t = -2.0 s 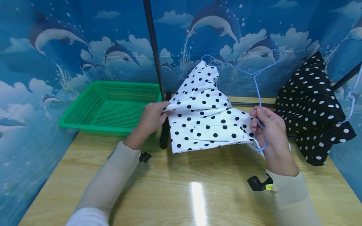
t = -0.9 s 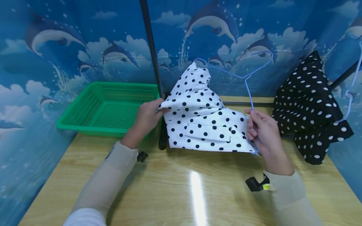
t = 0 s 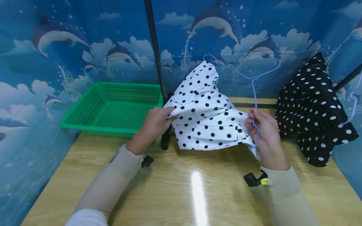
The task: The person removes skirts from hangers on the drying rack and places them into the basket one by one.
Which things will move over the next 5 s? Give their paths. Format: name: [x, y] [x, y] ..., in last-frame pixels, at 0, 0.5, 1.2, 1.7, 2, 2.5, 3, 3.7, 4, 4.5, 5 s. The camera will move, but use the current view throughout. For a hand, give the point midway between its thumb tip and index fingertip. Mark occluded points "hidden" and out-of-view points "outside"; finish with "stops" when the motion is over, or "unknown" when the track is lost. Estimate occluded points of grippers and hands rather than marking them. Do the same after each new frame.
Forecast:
white skirt with black polka dots: [206, 113] [209, 114] [207, 116] [212, 115] [212, 114] [213, 113] [214, 112] [214, 114] [215, 114] [215, 114] [213, 110]
light blue wire hanger: [252, 82] [254, 83] [255, 84] [255, 85] [255, 85] [256, 85] [255, 84] [259, 85] [259, 86] [262, 88] [264, 86]
left hand: [177, 116] [178, 119] [175, 115] [172, 109] [170, 108] [170, 110] [171, 117] [170, 117] [169, 114] [168, 109] [163, 101]
right hand: [251, 107] [253, 106] [253, 108] [254, 110] [255, 110] [257, 109] [256, 107] [258, 107] [259, 109] [263, 110] [265, 109]

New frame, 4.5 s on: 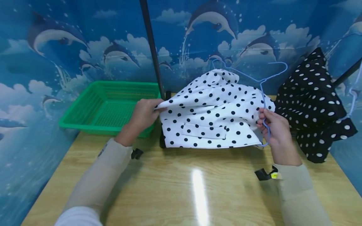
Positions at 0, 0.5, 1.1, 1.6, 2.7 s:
white skirt with black polka dots: [214, 112] [212, 108] [205, 104] [198, 100] [156, 100]
left hand: [166, 108] [161, 100] [151, 88] [142, 79] [121, 58]

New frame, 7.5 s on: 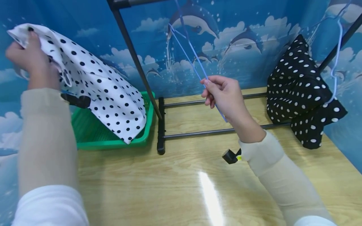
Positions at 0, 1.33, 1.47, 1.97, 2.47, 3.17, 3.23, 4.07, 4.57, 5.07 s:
white skirt with black polka dots: hidden [96, 105] [98, 108] [99, 118] [102, 120] [112, 121] [114, 121] [120, 121] [123, 120] [124, 122]
light blue wire hanger: [191, 49] [186, 53] [185, 53] [185, 57] [185, 61] [179, 63] [178, 63] [177, 66] [173, 64] [165, 54]
right hand: [202, 80] [197, 85] [196, 86] [195, 88] [195, 89] [189, 91] [189, 92] [187, 94] [182, 92] [173, 80]

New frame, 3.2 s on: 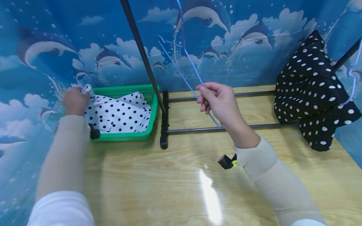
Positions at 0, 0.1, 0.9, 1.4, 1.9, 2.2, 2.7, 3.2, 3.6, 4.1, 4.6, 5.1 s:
white skirt with black polka dots: [116, 114] [118, 115] [124, 115] [128, 114] [128, 116] [128, 116] [128, 117] [100, 116] stops
light blue wire hanger: [188, 56] [187, 57] [186, 59] [181, 58] [174, 47] [169, 43] [167, 49] [169, 49] [172, 48] stops
right hand: [197, 87] [197, 87] [195, 90] [190, 87] [181, 74] [176, 70] [173, 72] [176, 72] [188, 72] [201, 68] [233, 62] [287, 55]

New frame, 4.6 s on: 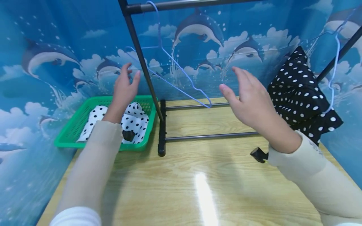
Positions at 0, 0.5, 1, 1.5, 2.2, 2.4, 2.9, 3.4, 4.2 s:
black skirt with white polka dots: [301, 99] [301, 99] [301, 99] [301, 99] [301, 99] [294, 103] stops
left hand: [134, 65] [142, 56] [142, 54] [142, 56] stops
right hand: [227, 74] [273, 68] [324, 65] [334, 66] [334, 70] [331, 71] [329, 73] [326, 76] [328, 71]

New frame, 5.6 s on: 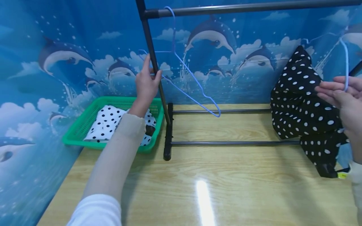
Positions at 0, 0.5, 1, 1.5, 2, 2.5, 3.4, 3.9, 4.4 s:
black skirt with white polka dots: [304, 107] [291, 107] [282, 107] [274, 109] [261, 109] [254, 111] [242, 114] [238, 111] [233, 113]
light blue wire hanger: [343, 45] [327, 43] [318, 43] [307, 46] [293, 49] [288, 56] [271, 62] [267, 61] [264, 63]
right hand: [338, 79] [325, 82] [319, 82] [310, 88] [296, 94] [288, 102] [273, 110] [266, 110] [267, 111]

